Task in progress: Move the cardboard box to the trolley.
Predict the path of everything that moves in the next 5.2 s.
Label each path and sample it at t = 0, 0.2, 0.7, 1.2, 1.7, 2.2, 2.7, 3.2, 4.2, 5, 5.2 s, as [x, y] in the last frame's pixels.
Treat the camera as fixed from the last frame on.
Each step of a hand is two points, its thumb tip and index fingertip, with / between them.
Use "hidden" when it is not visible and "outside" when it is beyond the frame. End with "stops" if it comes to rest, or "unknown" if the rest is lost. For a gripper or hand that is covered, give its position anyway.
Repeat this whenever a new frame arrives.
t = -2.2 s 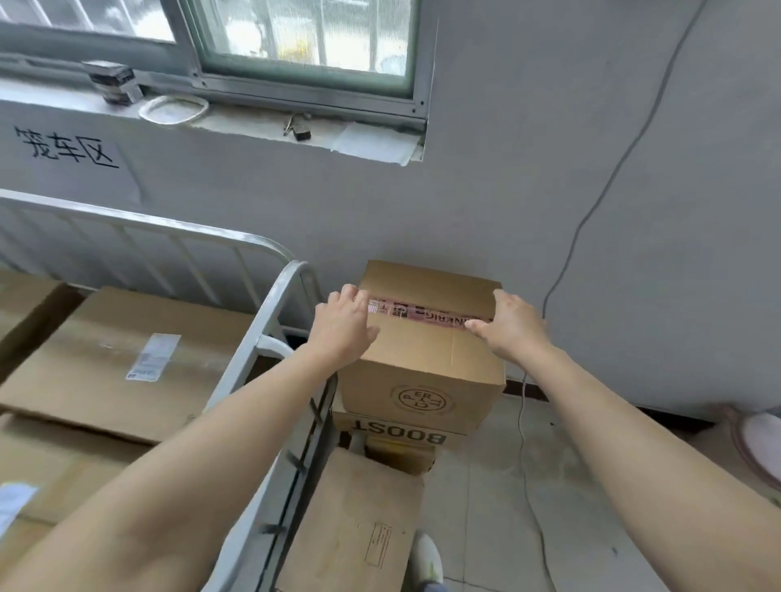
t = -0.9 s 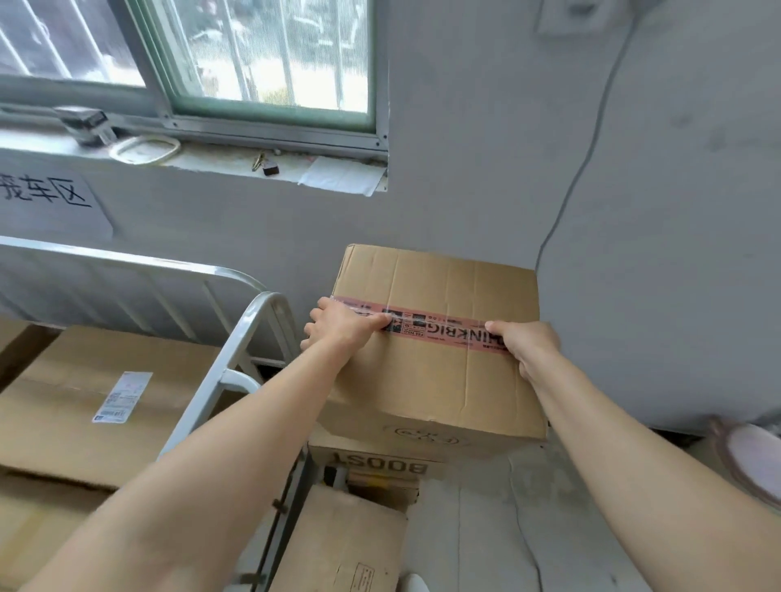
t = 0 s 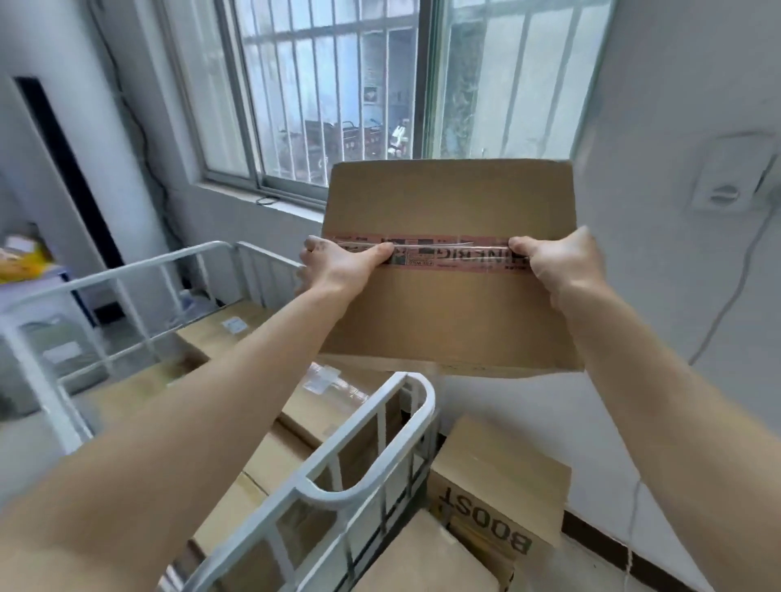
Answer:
cardboard box with pink printed tape: [451, 262] [343, 268] [109, 278] [51, 275] [90, 258] [115, 296] [127, 326] [109, 319] [122, 321] [57, 287] [57, 287]
left hand: [391, 240]/[319, 241] [281, 248]/[212, 263] [49, 270]/outside [16, 273]/outside [60, 260]/[10, 274] [85, 293]/[52, 311] [102, 332]/[86, 352] [78, 320]/[75, 317] [97, 325]/[75, 329] [99, 220]/[96, 193] [117, 209]/[108, 173]
right hand: [510, 231]/[552, 240] [398, 228]/[433, 233] [168, 236]/[217, 235] [111, 244]/[155, 243] [130, 237]/[161, 237] [140, 274]/[163, 275] [138, 296]/[156, 294] [134, 299]/[149, 297] [152, 301]/[160, 297] [109, 214]/[114, 188] [123, 197]/[130, 168]

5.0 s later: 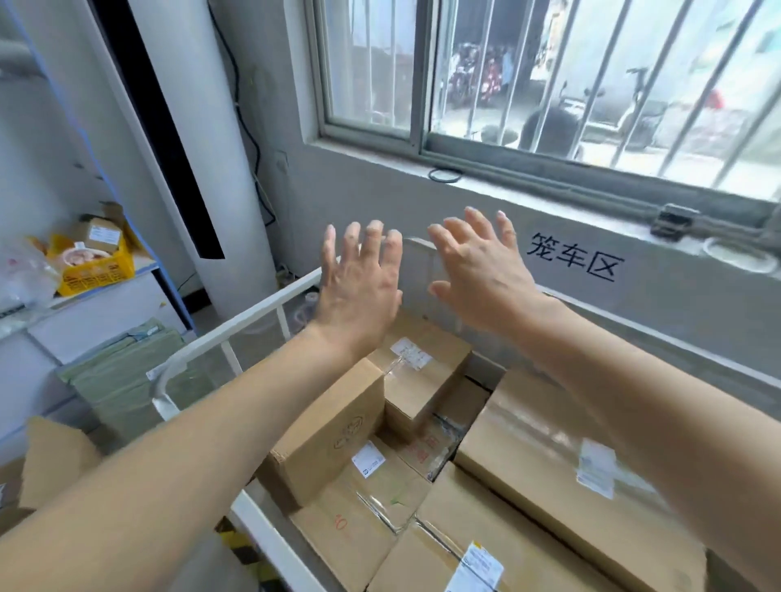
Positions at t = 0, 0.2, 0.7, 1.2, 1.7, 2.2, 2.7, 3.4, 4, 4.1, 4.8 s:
left hand: [395, 287]/[389, 228] [468, 275]/[481, 198] [777, 385]/outside unknown
right hand: [428, 279]/[430, 218] [530, 263]/[545, 187] outside unknown

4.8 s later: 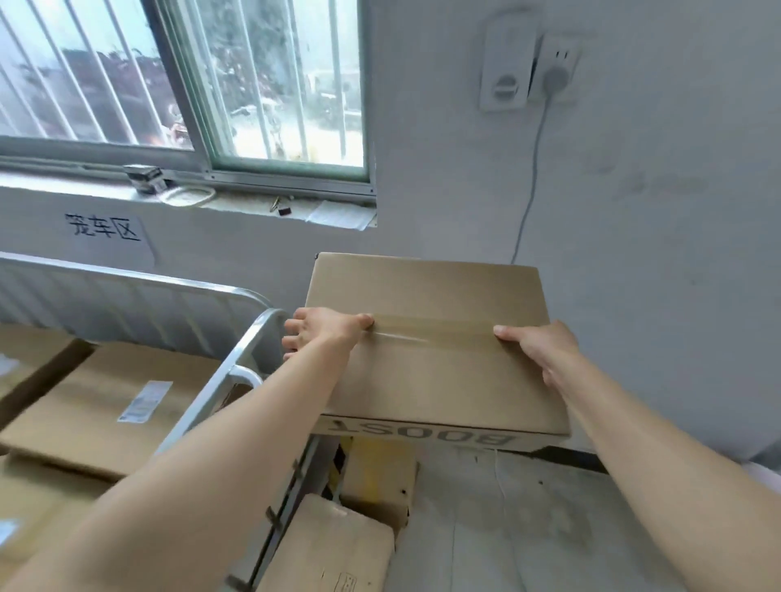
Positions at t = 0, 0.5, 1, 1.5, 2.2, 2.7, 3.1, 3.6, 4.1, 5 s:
cardboard box printed BOOST: [433, 344] [199, 317] outside outside outside outside outside outside outside outside
left hand: [371, 313]/[299, 321] [44, 312]/outside outside outside outside outside outside outside outside outside
right hand: [490, 326]/[524, 330] [266, 254]/[318, 252] outside outside outside outside outside outside outside outside/[45, 518]

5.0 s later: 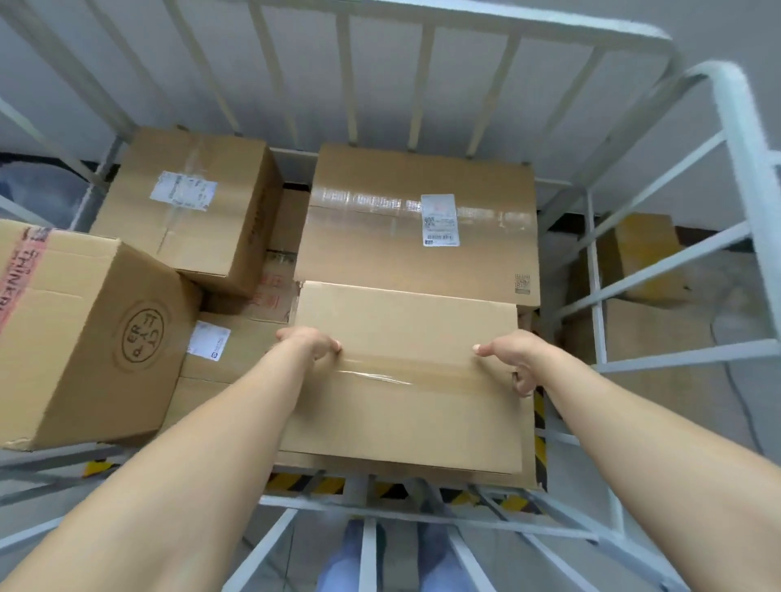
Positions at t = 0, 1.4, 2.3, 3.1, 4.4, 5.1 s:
cardboard box printed BOOST: [406, 376] [464, 367] stops

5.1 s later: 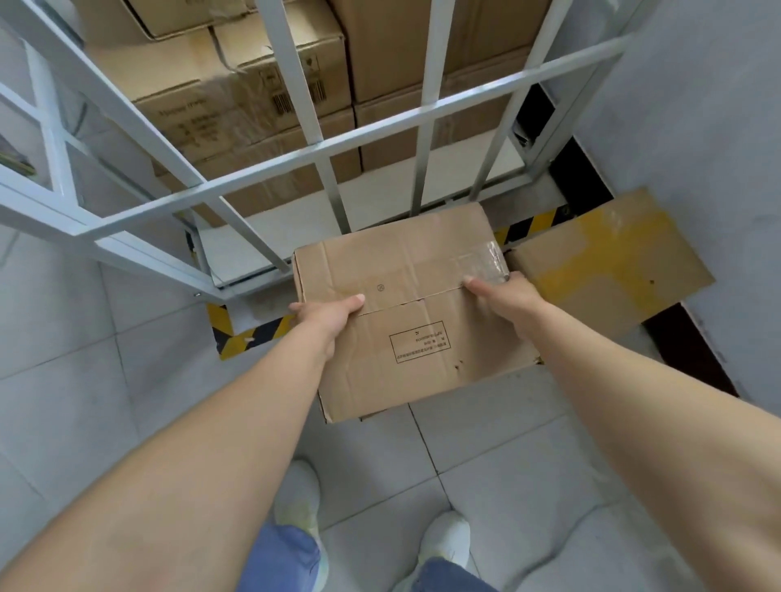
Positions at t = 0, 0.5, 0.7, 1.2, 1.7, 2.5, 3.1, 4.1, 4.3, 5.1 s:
worn cardboard box with SF logo: [412, 311] [459, 329] [526, 384] hidden hidden hidden hidden outside outside outside
left hand: [363, 293]/[294, 306] [390, 274]/[283, 303] [399, 336]/[256, 326] unknown
right hand: [465, 275]/[499, 281] [588, 254]/[632, 274] outside unknown

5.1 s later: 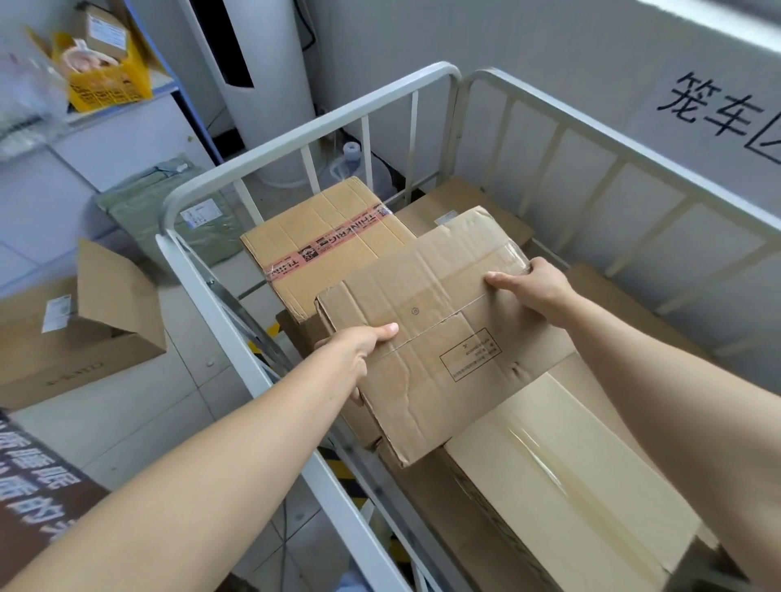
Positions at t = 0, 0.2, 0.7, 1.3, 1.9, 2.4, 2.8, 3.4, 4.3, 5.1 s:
worn cardboard box with SF logo: [439, 332] [422, 337] [391, 345] [421, 338] [582, 248] [539, 156] [477, 193] [473, 183] [500, 199] [500, 199]
left hand: [410, 322]/[372, 350] [382, 342]/[363, 362] [364, 343]/[352, 358] [395, 335]/[380, 357] [530, 226]/[447, 231] [501, 119]/[486, 102] [448, 151]/[437, 143] [437, 142]/[422, 127] [571, 142]/[583, 103] unknown
right hand: [485, 270]/[517, 271] [461, 286]/[495, 276] [430, 305]/[448, 294] [464, 288]/[488, 276] [690, 207]/[710, 211] [590, 162]/[621, 182] [503, 201]/[525, 212] [506, 193]/[534, 201] [625, 167]/[678, 137] unknown

